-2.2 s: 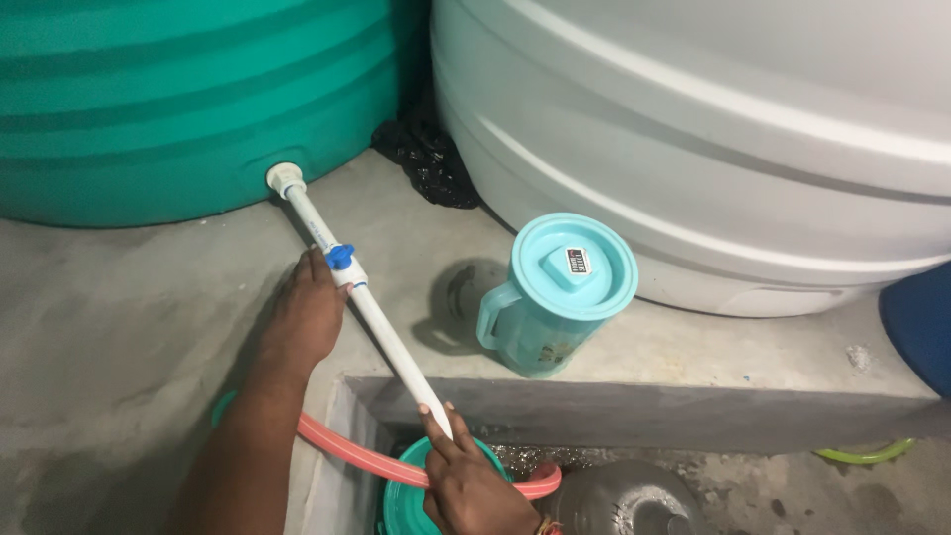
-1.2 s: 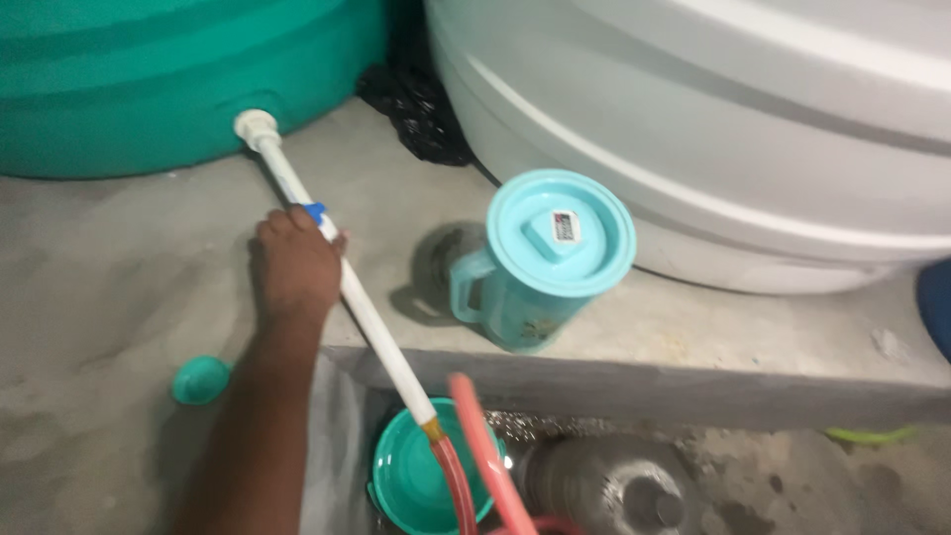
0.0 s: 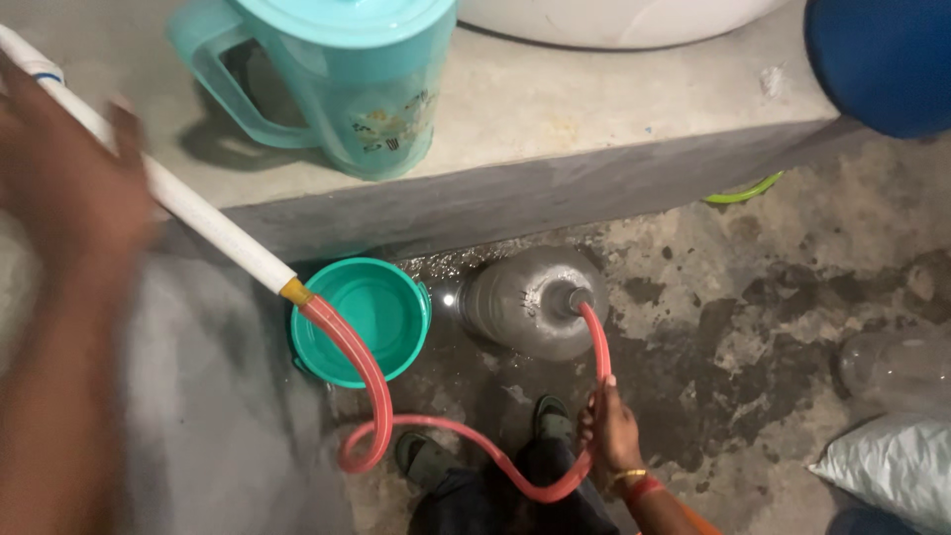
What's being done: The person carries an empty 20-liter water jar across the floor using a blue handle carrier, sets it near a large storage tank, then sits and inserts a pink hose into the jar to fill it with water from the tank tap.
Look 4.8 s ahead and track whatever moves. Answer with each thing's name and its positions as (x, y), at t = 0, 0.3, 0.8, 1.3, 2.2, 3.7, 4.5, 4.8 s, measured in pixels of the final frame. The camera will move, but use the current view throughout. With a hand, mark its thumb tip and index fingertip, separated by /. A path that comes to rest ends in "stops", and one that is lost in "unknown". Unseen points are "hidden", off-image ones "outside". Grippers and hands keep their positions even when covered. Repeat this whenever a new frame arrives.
pink hose: (483, 443) (480, 403) (457, 439) (457, 378) (298, 338) stops
light blue lidded pitcher: (354, 67) (354, 67) (354, 67) (354, 67) (354, 67) outside outside outside
left hand: (170, 150)/(57, 90) (556, 454)/(529, 411) (570, 404)/(557, 384) (572, 400)/(549, 369) (1, 347)/outside (94, 288)/(37, 255) (84, 288)/(14, 255) (104, 305)/(4, 265)
right hand: (609, 366)/(589, 396) (608, 335)/(586, 363) (576, 332)/(587, 319) (567, 343)/(602, 327) (162, 236)/(122, 128) (263, 88)/(330, 50) outside outside

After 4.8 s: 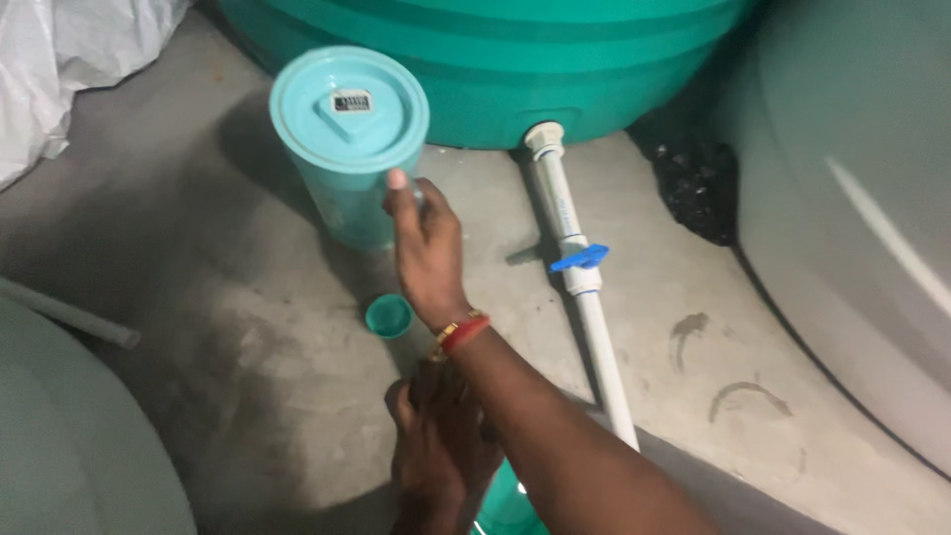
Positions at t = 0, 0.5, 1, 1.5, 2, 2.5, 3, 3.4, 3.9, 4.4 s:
light blue lidded pitcher: (354, 149) (405, 212) (405, 212) (405, 212) (405, 212) (405, 212) (405, 212) (405, 212) (405, 212) hidden
blue valve handle: (581, 259) (581, 259) (581, 259) (598, 248) (573, 244) (577, 245) (577, 241) (578, 241) (584, 244) hidden
left hand: (500, 423)/(478, 365) (496, 418)/(477, 376) (455, 399)/(445, 370) (584, 273)/(567, 222) (564, 253)/(542, 242) (563, 251)/(535, 243) (571, 247)/(539, 243) (572, 248)/(539, 231) (575, 254)/(543, 245) (661, 403)/(634, 351)
right hand: (400, 178)/(391, 205) (435, 251)/(452, 219) (657, 418)/(683, 360) (672, 407)/(689, 362) (674, 406)/(688, 367) (670, 409)/(689, 369) (671, 409)/(689, 368) (673, 410)/(691, 368) (675, 411)/(692, 369) (681, 402)/(696, 366)

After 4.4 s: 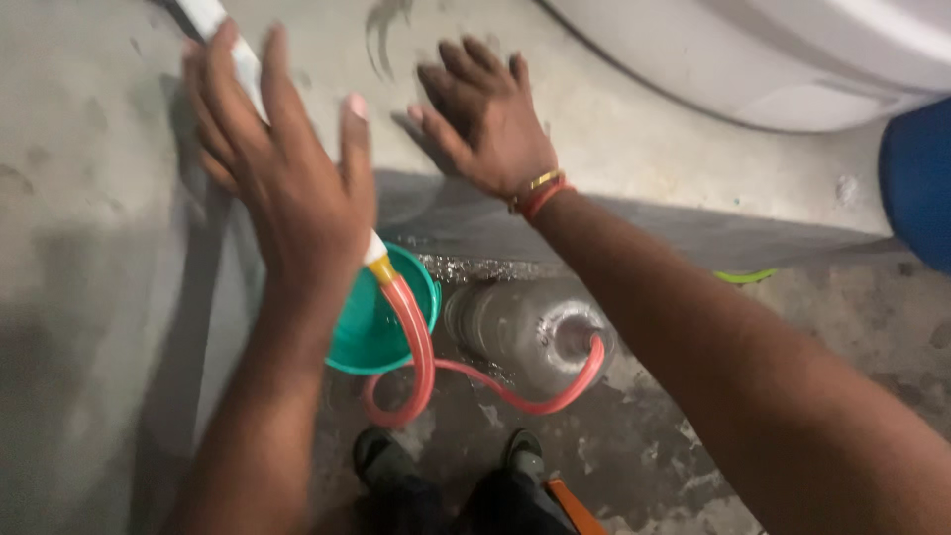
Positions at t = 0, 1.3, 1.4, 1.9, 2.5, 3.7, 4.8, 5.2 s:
pink hose: (453, 367) (453, 367) (453, 367) (470, 380) (455, 414) (466, 456) (458, 436) (479, 446)
left hand: (356, 113)/(272, 43) (559, 458)/(543, 437) (557, 450)/(539, 427) (543, 454)/(530, 428) (543, 432)/(526, 408) (581, 452)/(572, 436) (544, 481)/(536, 454) (535, 477)/(524, 452)
right hand: (419, 117)/(428, 67) (590, 383)/(590, 373) (582, 374)/(581, 366) (594, 355)/(573, 349) (614, 351)/(595, 343) (644, 408)/(635, 375) (624, 393)/(610, 383) (625, 399)/(610, 374)

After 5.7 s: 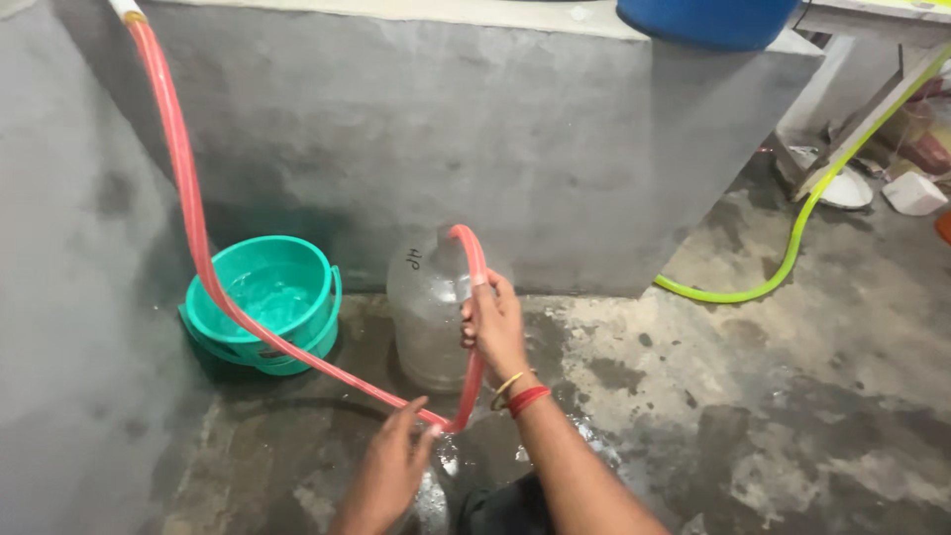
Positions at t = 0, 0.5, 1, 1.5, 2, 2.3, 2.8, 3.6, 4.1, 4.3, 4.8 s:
pink hose: (349, 380) (325, 396) (334, 385) (322, 368) (331, 344) (287, 377) (294, 462) (298, 497) (315, 515) (316, 515) (311, 460)
clear 20-liter water jar: (435, 315) (435, 315) (435, 315) (449, 311) (428, 328) (380, 365) (376, 378) stops
left hand: (433, 432)/(418, 398) (457, 432)/(439, 394) (451, 423)/(440, 394) (463, 286)/(426, 245) (448, 275)/(425, 245) (408, 307)/(380, 276) (413, 459)/(403, 436) (441, 510)/(428, 472) outside/(458, 507) outside/(456, 510) (449, 522)/(445, 499)
right hand: (480, 281)/(474, 273) (493, 286)/(484, 265) (508, 276)/(491, 278) (511, 286)/(495, 280) (482, 294)/(460, 288) (443, 316)/(419, 299) (417, 341)/(400, 324) (443, 375)/(424, 343) (471, 425)/(452, 383) (469, 428)/(454, 382) (456, 427)/(448, 384)

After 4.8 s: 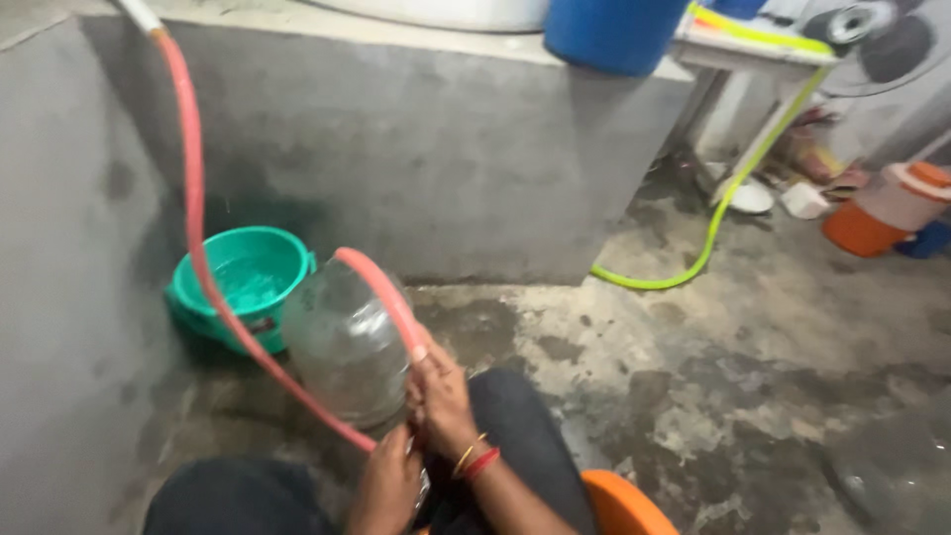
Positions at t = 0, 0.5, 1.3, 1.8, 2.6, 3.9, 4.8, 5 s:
pink hose: (297, 391) (288, 380) (289, 400) (294, 404) (270, 388) (303, 440) (277, 405) (281, 405)
left hand: (413, 449)/(410, 432) (416, 448)/(410, 415) (420, 432)/(397, 391) (288, 350)/(282, 347) (344, 367)/(337, 356) (343, 446)/(345, 431) (350, 405)/(353, 395) (376, 407)/(373, 395)
right hand: (417, 352)/(411, 325) (417, 354)/(408, 325) (434, 345)/(422, 317) (444, 338)/(428, 321) (441, 334)/(425, 318) (426, 329)/(414, 308) (429, 335)/(416, 313) (432, 340)/(419, 320)

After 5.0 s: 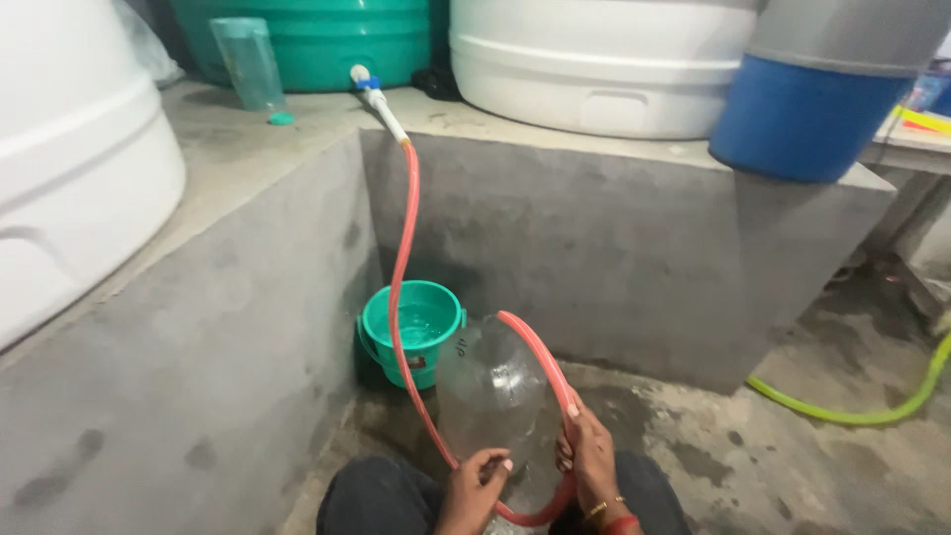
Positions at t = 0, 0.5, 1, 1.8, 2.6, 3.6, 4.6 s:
pink hose: (435, 434) (431, 411) (432, 403) (442, 399) (437, 406) (472, 347) (461, 379)
clear 20-liter water jar: (493, 394) (493, 394) (493, 394) (493, 394) (493, 394) (532, 352) (521, 337)
left hand: (509, 462)/(507, 451) (522, 443)/(518, 432) (512, 439)/(511, 427) (507, 371)/(508, 369) (500, 370)/(483, 352) (551, 324)/(544, 308) (533, 436)/(516, 393)
right hand: (574, 410)/(562, 388) (574, 411)/(564, 389) (570, 411)/(560, 388) (568, 418)/(559, 392) (575, 426)/(568, 407) (566, 374)/(567, 357) (572, 348)/(576, 330)

